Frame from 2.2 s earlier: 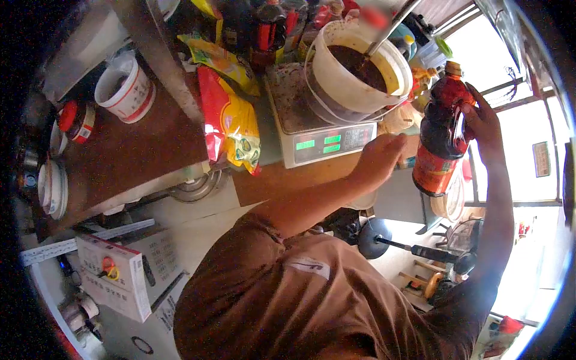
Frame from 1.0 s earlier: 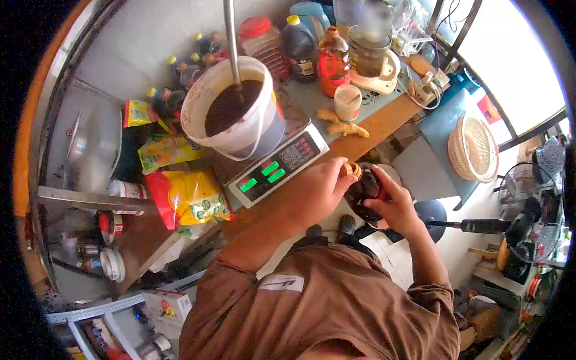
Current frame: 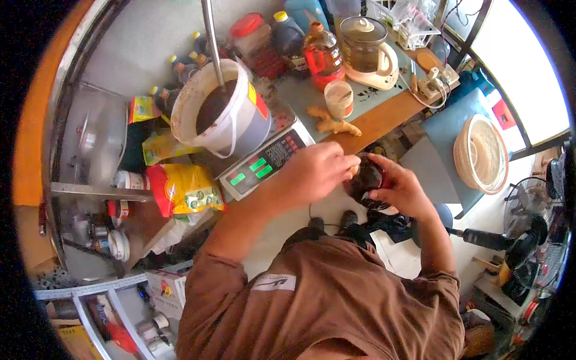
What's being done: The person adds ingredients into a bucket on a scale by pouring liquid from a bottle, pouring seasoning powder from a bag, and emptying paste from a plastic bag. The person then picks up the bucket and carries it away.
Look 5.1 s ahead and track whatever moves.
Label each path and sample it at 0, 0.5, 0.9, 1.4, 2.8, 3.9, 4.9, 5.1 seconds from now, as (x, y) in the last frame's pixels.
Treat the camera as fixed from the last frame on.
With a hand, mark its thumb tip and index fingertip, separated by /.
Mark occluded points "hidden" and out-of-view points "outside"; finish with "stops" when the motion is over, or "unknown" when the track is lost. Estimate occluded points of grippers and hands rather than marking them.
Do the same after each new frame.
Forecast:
dark sauce bottle with red label: (364, 180) (385, 89) (360, 74) stops
yellow chicken seasoning powder bag: (168, 146) (168, 146) (168, 146) (168, 146) (124, 195) (107, 204) (136, 135) (137, 136)
left hand: (348, 175)/(354, 158) (273, 201)/(275, 191) (244, 226)/(245, 219) (179, 165)/(183, 162) (114, 231)/(120, 232) (82, 239)/(85, 241) (99, 118)/(95, 131) (104, 112)/(98, 125)
right hand: (371, 193)/(372, 154) (411, 70)/(401, 64) (386, 55)/(376, 50) (398, 97)/(398, 94) (336, 178)/(334, 177) (293, 170)/(286, 147) (158, 164)/(150, 172) (158, 162)/(149, 171)

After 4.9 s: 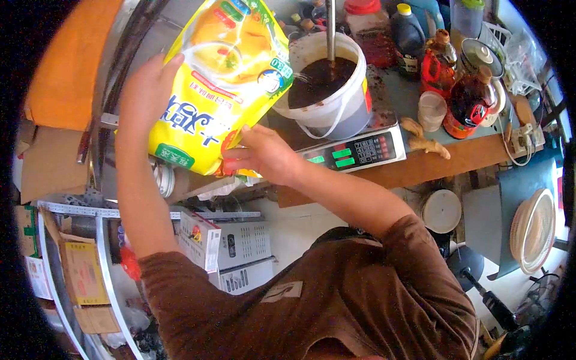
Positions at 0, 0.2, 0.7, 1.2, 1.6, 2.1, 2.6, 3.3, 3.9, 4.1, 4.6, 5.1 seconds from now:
left hand: (179, 57)/(170, 70) (187, 52)/(176, 64) (190, 53)/(186, 64) (190, 52)/(184, 63) (185, 53)/(172, 56) (174, 61)/(162, 61) (169, 59)/(157, 59) (172, 62)/(164, 61) (170, 63)/(162, 63) (171, 64)/(163, 67) stops
right hand: (242, 127)/(229, 131) (244, 125)/(228, 130) (245, 126)/(229, 130) (256, 107)/(222, 117) (255, 109)/(222, 117) (252, 112)/(223, 119) (236, 136)/(220, 134) (234, 134)/(222, 141) stops

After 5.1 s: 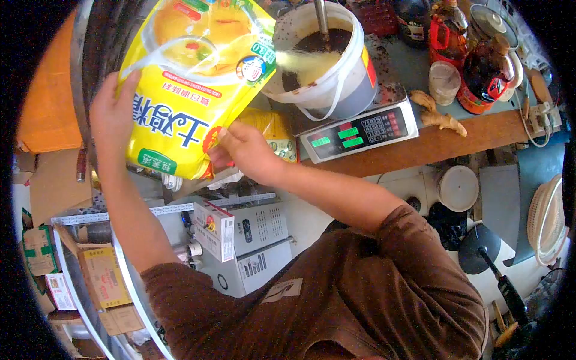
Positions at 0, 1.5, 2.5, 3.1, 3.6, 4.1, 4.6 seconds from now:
left hand: (136, 73)/(134, 80) (136, 81)/(133, 86) (138, 82)/(137, 87) (138, 82)/(135, 88) (134, 88)/(132, 94) (132, 89)/(132, 94) (130, 91)/(130, 97)
right hand: (219, 132)/(211, 139) (224, 129)/(219, 140) (225, 131)/(220, 143) stops

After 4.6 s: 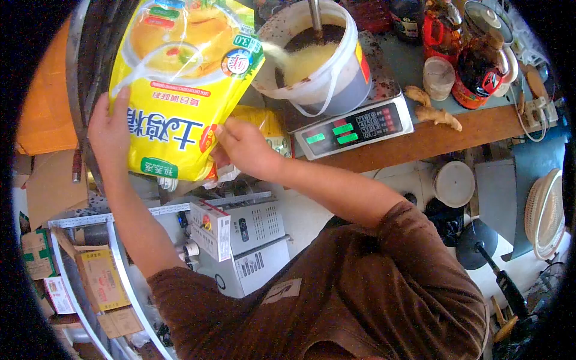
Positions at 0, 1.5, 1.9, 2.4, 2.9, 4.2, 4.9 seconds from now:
yellow chicken seasoning powder bag: (183, 90) (179, 92) (178, 93) (180, 94) (182, 99) (203, 165) (217, 76)
left hand: (124, 90)/(124, 96) (123, 100)/(125, 105) (123, 105)/(125, 108) (127, 104)/(127, 109) (130, 113)/(132, 115) (209, 204)/(204, 195) (217, 87)/(221, 89)
right hand: (215, 131)/(214, 143) (218, 133)/(214, 142) (221, 132)/(218, 139) (223, 134)/(219, 142) (225, 134)/(222, 143) (266, 158)/(268, 154) (336, 155)/(332, 149)

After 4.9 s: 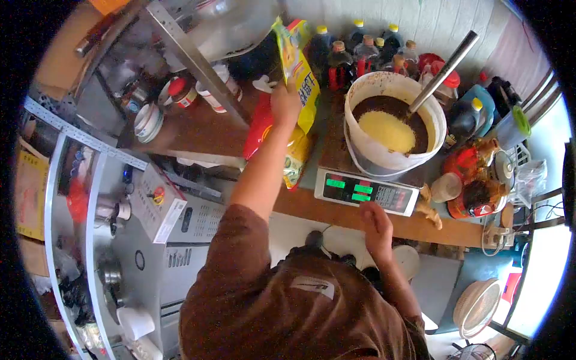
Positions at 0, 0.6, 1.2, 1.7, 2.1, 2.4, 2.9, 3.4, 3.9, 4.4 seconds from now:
yellow chicken seasoning powder bag: (297, 72) (294, 96) stops
clear plastic bag of dark paste: hidden hidden (205, 78) (198, 77) (196, 77) (193, 78) (167, 99) (137, 129) (216, 243) (400, 302)
white tub with red stripes: (219, 88) (219, 88) (219, 88) (205, 92) (204, 95) (212, 99) (202, 110) (207, 105) stops
left hand: (292, 82)/(287, 85) (276, 149)/(279, 140) (213, 80)/(193, 74) (197, 63)/(198, 65) (189, 69)/(195, 69) (188, 73)/(193, 72) (150, 72)/(154, 67) (90, 94)/(92, 87) (167, 213)/(168, 199) (366, 310)/(386, 301)
right hand: (368, 213)/(366, 206) (373, 226)/(371, 220) (333, 226)/(329, 222) (289, 225)/(289, 220) (195, 120)/(204, 96) (206, 95)/(223, 75) (200, 121)/(212, 93) (209, 119)/(212, 93) (217, 252)/(233, 216) (419, 297)/(416, 292)

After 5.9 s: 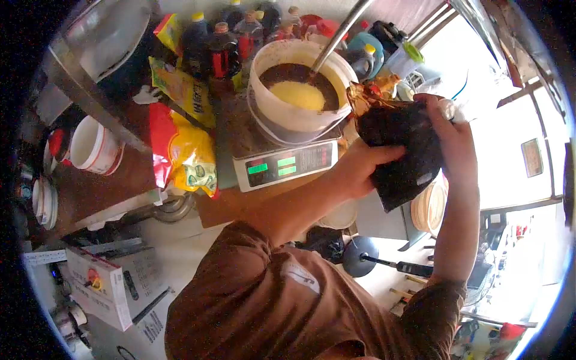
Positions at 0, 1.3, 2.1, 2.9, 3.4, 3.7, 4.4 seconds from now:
clear plastic bag of dark paste: (402, 148) (383, 118) (384, 116) (387, 125) (386, 125) (389, 126) (395, 123)
left hand: (403, 145)/(411, 132) (385, 79)/(399, 84) (367, 76)/(387, 80) (376, 77)/(384, 89) (362, 75)/(373, 88) (359, 70)/(369, 85) (360, 73)/(378, 80)
right hand: (431, 100)/(419, 99) (401, 98)/(399, 89) (391, 94)/(386, 83) (402, 105)/(397, 96) (406, 104)/(402, 100) (417, 100)/(413, 95) (423, 105)/(421, 100)

